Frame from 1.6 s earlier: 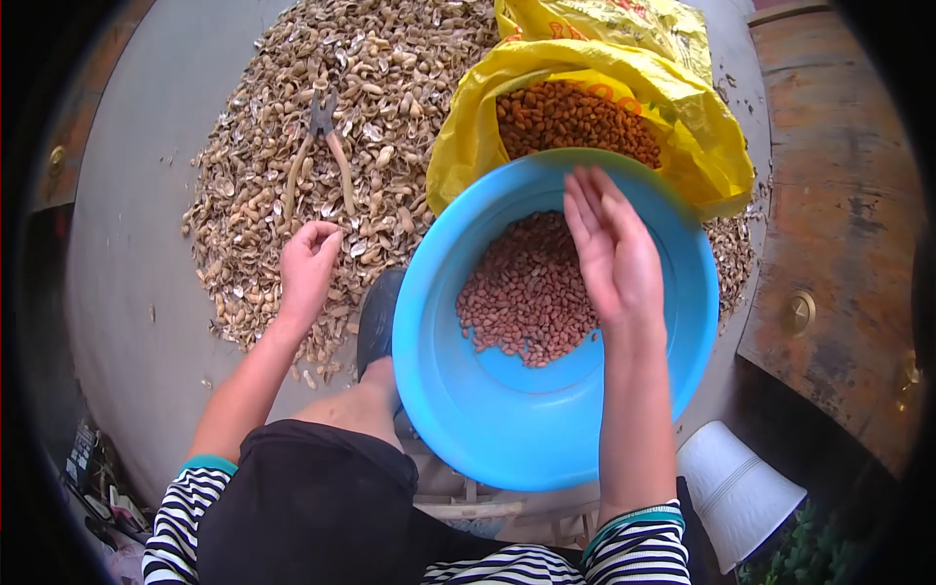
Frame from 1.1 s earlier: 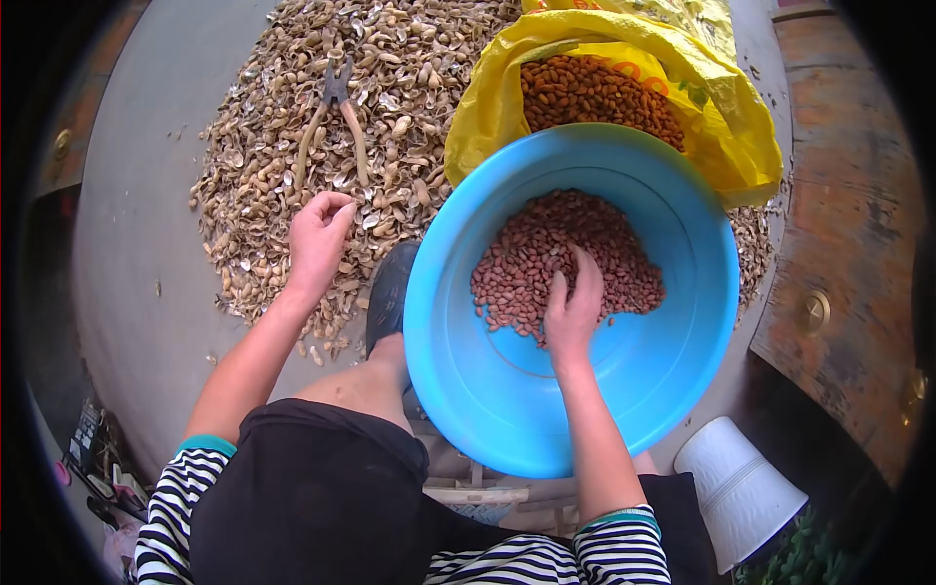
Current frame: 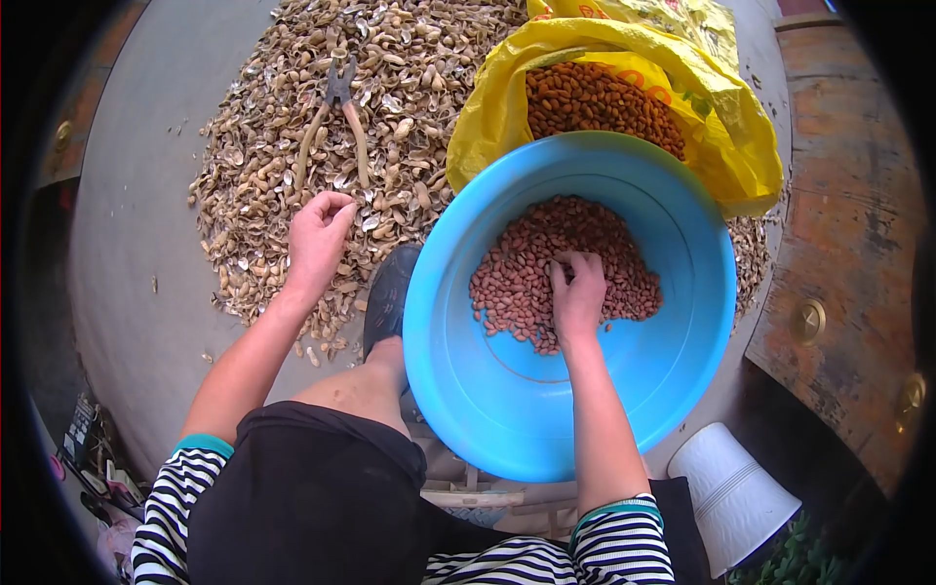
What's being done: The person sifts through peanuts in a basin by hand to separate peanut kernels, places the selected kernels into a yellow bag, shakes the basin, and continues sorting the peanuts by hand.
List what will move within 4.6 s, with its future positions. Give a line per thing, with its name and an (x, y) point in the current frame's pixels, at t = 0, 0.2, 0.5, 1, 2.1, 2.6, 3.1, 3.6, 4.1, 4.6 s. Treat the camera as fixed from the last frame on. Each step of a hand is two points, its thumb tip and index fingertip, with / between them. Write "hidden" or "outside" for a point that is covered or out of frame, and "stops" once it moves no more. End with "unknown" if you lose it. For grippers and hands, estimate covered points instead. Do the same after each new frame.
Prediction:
right hand: (557, 266)/(562, 259) (568, 252)/(573, 250) (564, 237)/(568, 229) (586, 244)/(590, 240) (571, 232)/(582, 217) (584, 229)/(579, 226) (568, 216)/(573, 207) (578, 253)/(573, 249) (507, 292)/(510, 260) (615, 261)/(632, 252)

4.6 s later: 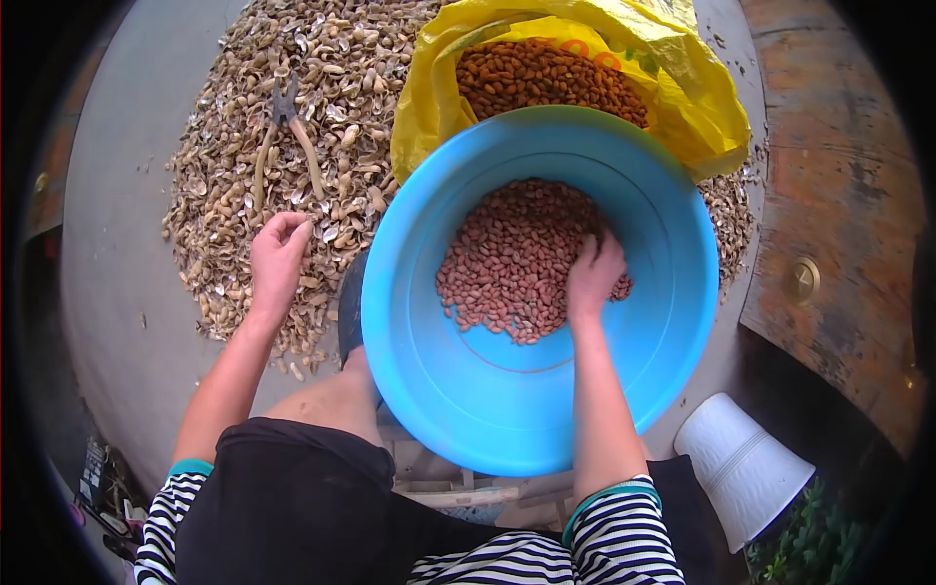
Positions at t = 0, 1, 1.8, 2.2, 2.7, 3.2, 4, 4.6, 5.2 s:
handful of peanut kernels: hidden (533, 272) (517, 284) (498, 285) (522, 249) hidden hidden hidden hidden
left hand: (308, 223)/(310, 222) (317, 226)/(317, 227) (355, 228)/(363, 213) (466, 257)/(477, 239) (384, 221)/(384, 222) (336, 199)/(334, 202) (331, 214)/(330, 216) (334, 219)/(333, 222) (335, 223)/(334, 225)
right hand: (584, 240)/(602, 228) (568, 251)/(542, 223) (553, 254)/(517, 224) (535, 255)/(494, 225) (563, 212)/(520, 179) (588, 38)/(554, 38) (570, 164)/(558, 151) (453, 287)/(452, 260) (514, 241)/(511, 237)

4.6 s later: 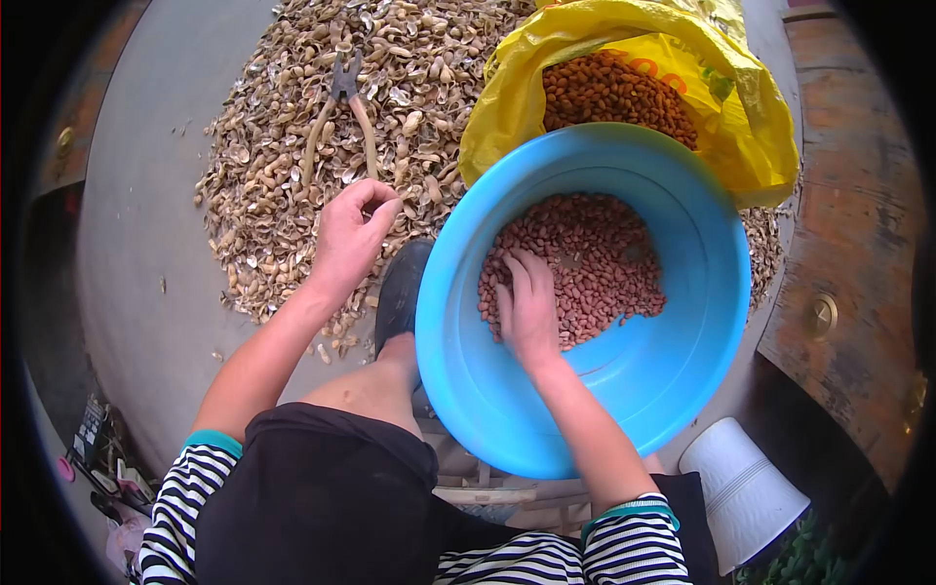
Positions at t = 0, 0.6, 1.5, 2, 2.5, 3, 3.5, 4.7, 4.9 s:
handful of peanut kernels: hidden (562, 265) (565, 282) (566, 278) (552, 279) (552, 277) (548, 282) hidden hidden
left hand: (395, 204)/(393, 207) (395, 209)/(393, 211) (466, 256)/(482, 243) (550, 285)/(557, 276) (544, 252)/(551, 247) (470, 202)/(492, 183) (530, 251)/(533, 242) (498, 246)/(499, 241) (501, 248)/(501, 243)
right hand: (504, 286)/(507, 260) (566, 248)/(562, 244) (601, 264)/(574, 231) (595, 255)/(562, 220) (588, 259)/(559, 224) (589, 255)/(554, 222) (582, 254)/(548, 221) (666, 215)/(651, 195) (636, 283)/(633, 266)

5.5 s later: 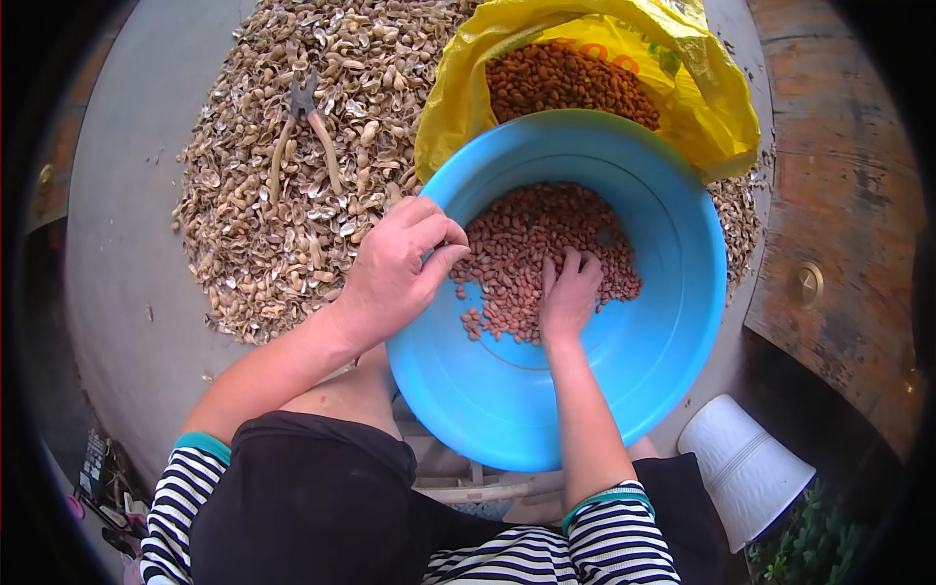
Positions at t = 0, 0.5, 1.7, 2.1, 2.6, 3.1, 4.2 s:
handful of peanut kernels: hidden hidden (506, 278) (529, 274) hidden hidden hidden
right hand: (552, 261)/(572, 250) (546, 221)/(550, 223) (515, 253)/(495, 247) (557, 248)/(537, 222) (631, 110)/(602, 94) (541, 293)/(557, 271) (559, 241)/(562, 233)

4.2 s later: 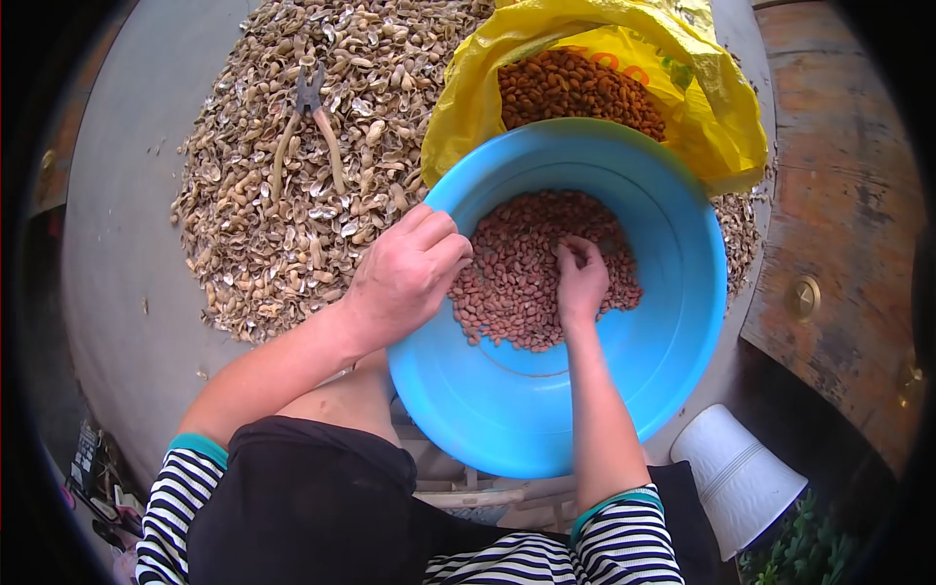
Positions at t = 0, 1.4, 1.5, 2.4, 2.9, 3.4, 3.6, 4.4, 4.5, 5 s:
blue plastic basin: (556, 298) (643, 554) (635, 529) (711, 577) (679, 520) (690, 525) (674, 520) (700, 541) (690, 548) (687, 537)
left hand: (457, 260)/(462, 255) outside/(822, 242) (654, 491)/(701, 243) unknown
right hand: (562, 249)/(565, 241) (751, 560)/(764, 533) (734, 551)/(745, 527) outside (705, 564)/(715, 549) (701, 568)/(714, 553) (701, 564)/(714, 547) (716, 576)/(731, 559) (715, 582)/(731, 564) (711, 572)/(728, 554)

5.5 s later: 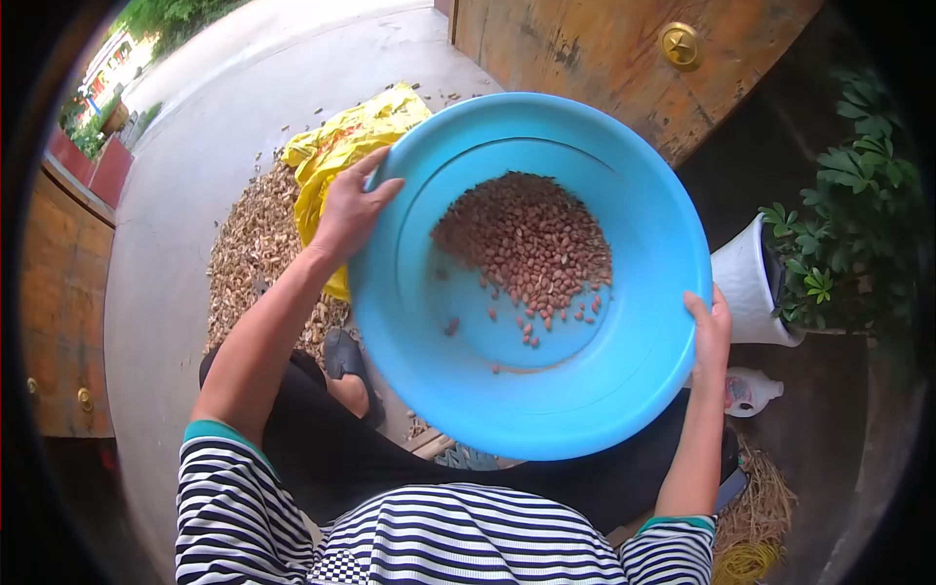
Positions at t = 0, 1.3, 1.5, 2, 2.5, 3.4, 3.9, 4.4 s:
blue plastic basin: (528, 276) (517, 255) (512, 252) (515, 262) (526, 246) (516, 283) (525, 259) (531, 242)
left hand: (395, 177)/(385, 144) (375, 166)/(365, 138) (373, 166)/(362, 137) (376, 170)/(366, 142) (381, 161)/(370, 134) (391, 202)/(389, 180) (430, 208)/(422, 193) (448, 203)/(437, 185)
right hand: (680, 296)/(682, 276) (678, 273)/(679, 255) (672, 272)/(674, 255) (678, 269)/(680, 249) (688, 264)/(689, 243) (659, 282)/(658, 266) (628, 249)/(628, 244) (612, 255)/(616, 253)

